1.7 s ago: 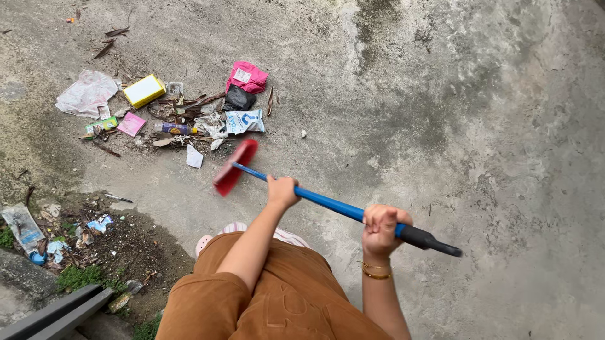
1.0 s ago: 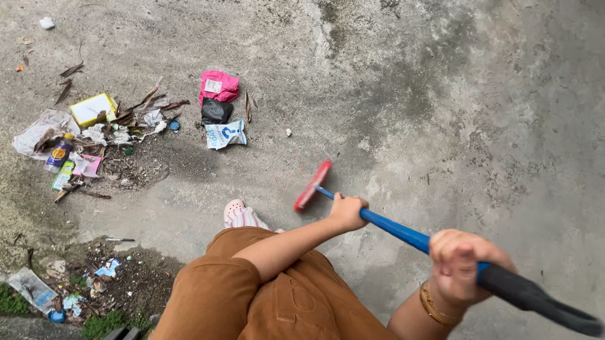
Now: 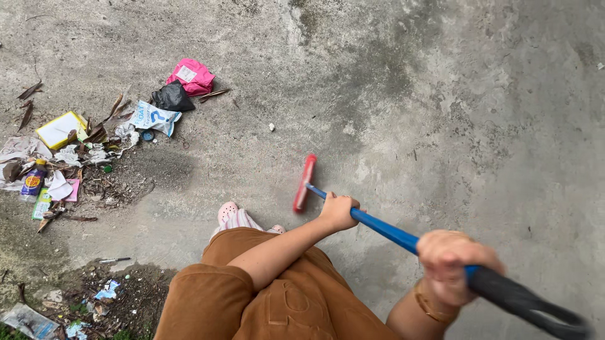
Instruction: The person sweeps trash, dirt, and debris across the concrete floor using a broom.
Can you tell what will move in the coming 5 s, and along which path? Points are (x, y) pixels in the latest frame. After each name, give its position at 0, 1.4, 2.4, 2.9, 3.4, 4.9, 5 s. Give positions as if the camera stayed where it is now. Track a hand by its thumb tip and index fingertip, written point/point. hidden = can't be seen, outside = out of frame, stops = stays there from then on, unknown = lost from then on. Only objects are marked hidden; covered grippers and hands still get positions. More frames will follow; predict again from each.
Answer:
broom with blue handle and red head: (388, 230) (386, 95) (334, 7) outside outside outside outside
pink plastic mailer bag: (191, 76) (191, 76) (191, 76) outside outside stops
black plastic mailer bag: (173, 96) (173, 96) (173, 96) (88, 78) outside stops
white and blue question-mark pouch: (154, 118) (154, 118) (154, 118) (61, 56) outside outside outside
small pink packet: (72, 190) (72, 190) (72, 190) (72, 190) (72, 190) (72, 190) outside
pile of dry leaves, twigs and paper scraps: (99, 146) (99, 146) (99, 146) (99, 146) (99, 146) outside outside
left hand: (363, 213)/(352, 218) (372, 105)/(362, 113) (334, 33)/(327, 47) (189, 22)/(189, 32) outside outside outside
right hand: (454, 263)/(453, 265) (423, 51)/(424, 65) outside outside outside outside outside

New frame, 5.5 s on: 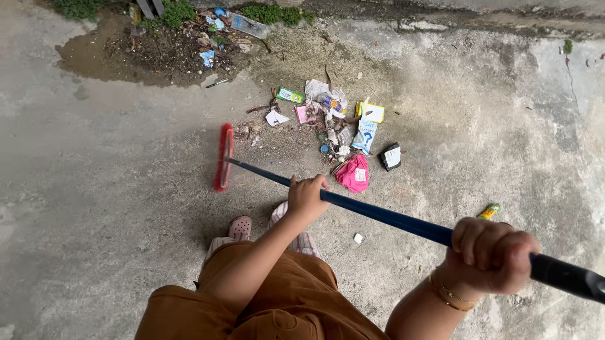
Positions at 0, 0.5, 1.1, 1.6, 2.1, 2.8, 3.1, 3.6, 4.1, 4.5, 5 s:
broom with blue handle and red head: (369, 211) (388, 182) (332, 181) (409, 180) (396, 184) (338, 127) (350, 122) (382, 91) (372, 90) (344, 97) (377, 85)
small green carton: (289, 95) (289, 95) (289, 95) (289, 95) (289, 95) (289, 95) (299, 36) outside (361, 67) stops
small pink packet: (305, 113) (305, 113) (305, 113) (305, 113) (305, 113) (305, 113) (305, 113) (340, 8) (341, 87) stops
folded white paper: (276, 117) (290, 110) (307, 83) (307, 83) (307, 83) (307, 83) (304, 69) (366, 41) (368, 73) stops
pile of dry leaves, twigs and paper scraps: (336, 137) (336, 137) (336, 137) (353, 130) (345, 127) (345, 127) (345, 127) (345, 127) (345, 127) (345, 127) (345, 81)
left hand: (326, 195)/(323, 185) (357, 174)/(352, 173) (292, 188)/(294, 183) (382, 167)/(378, 169) (347, 178)/(344, 180) (295, 138)/(287, 131) (328, 128)/(326, 129) (337, 113)/(328, 110) (359, 100)/(351, 105) (299, 118)/(298, 117) (366, 92)/(356, 97)
right hand: (518, 251)/(503, 266) (440, 182)/(452, 209) (412, 171)/(418, 190) (463, 206)/(471, 222) (468, 183)/(481, 198) (422, 106)/(426, 129) (365, 89)/(384, 105) (503, 45)/(498, 72) (394, 46)/(412, 62) (435, 32)/(437, 62) (399, 45)/(410, 67)

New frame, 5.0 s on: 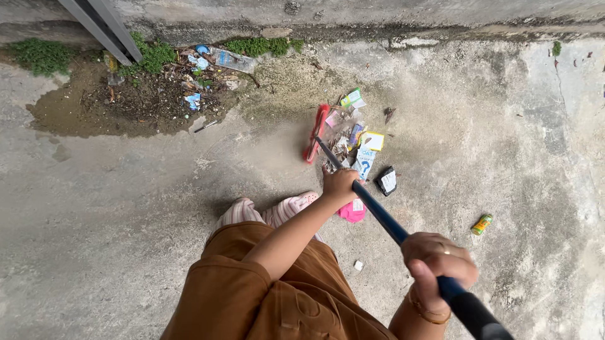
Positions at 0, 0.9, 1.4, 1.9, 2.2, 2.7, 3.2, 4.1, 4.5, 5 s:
broom with blue handle and red head: (381, 214) (429, 172) (443, 128) (471, 75) (509, 56) (367, 86) (373, 80) (419, 36) (408, 72) (424, 64)
small green carton: (351, 98) (351, 98) (351, 98) (485, 18) outside (475, 118) stops
small pink packet: (333, 118) (333, 118) (333, 118) (414, 84) (512, 42) (511, 64) (511, 64) hidden hidden hidden
folded white paper: (358, 103) (358, 103) (358, 103) (477, 25) outside (458, 108) stops
crumpled pale pink sheet: hidden hidden hidden hidden (517, 7) (456, 124) stops
pile of dry leaves, twigs and paper scraps: (339, 149) (353, 135) (379, 122) (379, 122) (379, 122) (379, 122) (395, 127) (428, 126) stops
left hand: (364, 182)/(354, 184) (391, 152)/(383, 157) (387, 126)/(379, 135) (444, 92)/(431, 96) (489, 75)/(479, 74) (319, 129)/(318, 122) (348, 107)/(347, 103) (364, 86)/(362, 80) (384, 103)/(382, 95) (392, 97)/(389, 89)
right hand: (414, 261)/(426, 280) (497, 188)/(503, 201) (549, 99)/(534, 125) (548, 14)/(540, 37) (592, 20)/(550, 42) outside/(459, 4) (424, 27)/(406, 30) outside (465, 35)/(451, 30) (499, 13)/(475, 9)

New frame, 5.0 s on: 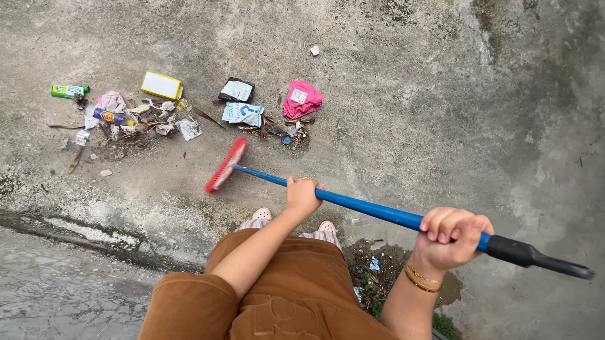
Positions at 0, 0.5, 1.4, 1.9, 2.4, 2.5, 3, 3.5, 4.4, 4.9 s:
broom with blue handle and red head: (359, 205) (362, 209) (367, 217) (329, 202) (361, 210) (349, 203) (393, 171) (420, 136) (436, 115) (353, 115)
blue bottle cap: (286, 140) (286, 140) (286, 140) (286, 140) (286, 140) (286, 140) (286, 140) (286, 140) (80, 115) (49, 136)
pile of dry leaves, twigs and paper scraps: (149, 123) (149, 123) (149, 123) (149, 123) (149, 123) (149, 123) (149, 123) (149, 123) (149, 123) (193, 68)
left hand: (323, 188)/(315, 196) (332, 192)/(325, 201) (367, 212)/(355, 215) (303, 188)/(298, 192) (357, 196)/(344, 203) (329, 190)/(319, 199) (347, 162)/(338, 171) (392, 138)/(383, 144) (419, 128)/(404, 138) (319, 119)/(315, 125)
right hand: (480, 221)/(459, 236) (425, 213)/(416, 225) (385, 216)/(388, 227) (428, 212)/(416, 229) (379, 214)/(382, 223) (408, 208)/(400, 219) (529, 162)/(508, 184) (478, 109)/(474, 118) (487, 65)/(488, 80) (459, 83)/(446, 102)

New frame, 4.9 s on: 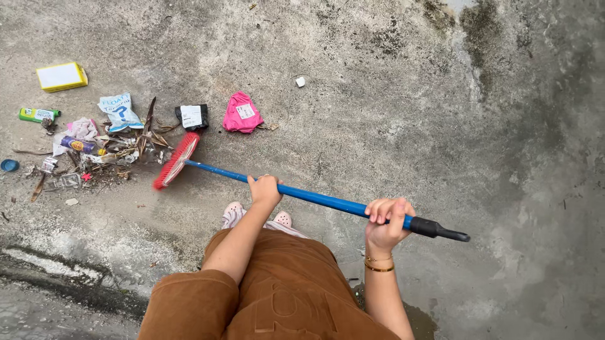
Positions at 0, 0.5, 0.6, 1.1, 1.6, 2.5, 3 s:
broom with blue handle and red head: (307, 195) (345, 220) (344, 218) (340, 205) (353, 206) (376, 132) (257, 80)
pink plastic mailer bag: (242, 112) (242, 112) (242, 112) (242, 112) (242, 112) (242, 112) (88, 59)
black plastic mailer bag: (191, 116) (191, 116) (191, 116) (191, 116) (191, 116) (191, 116) (88, 76)
pile of dry leaves, twigs and paper scraps: (128, 153) (128, 152) (128, 152) (128, 152) (128, 152) (128, 152) (121, 69)
left hand: (281, 182)/(277, 187) (359, 207)/(344, 214) (339, 200)/(326, 208) (307, 193)/(302, 196) (336, 193)/(326, 200) (379, 135)/(367, 140) (240, 94)/(239, 97)
right hand: (403, 200)/(390, 216) (321, 257)/(346, 256) (337, 240)/(351, 246) (441, 224)/(434, 241) (390, 222)/(393, 234) (378, 111)/(394, 124) (341, 44)/(342, 63)

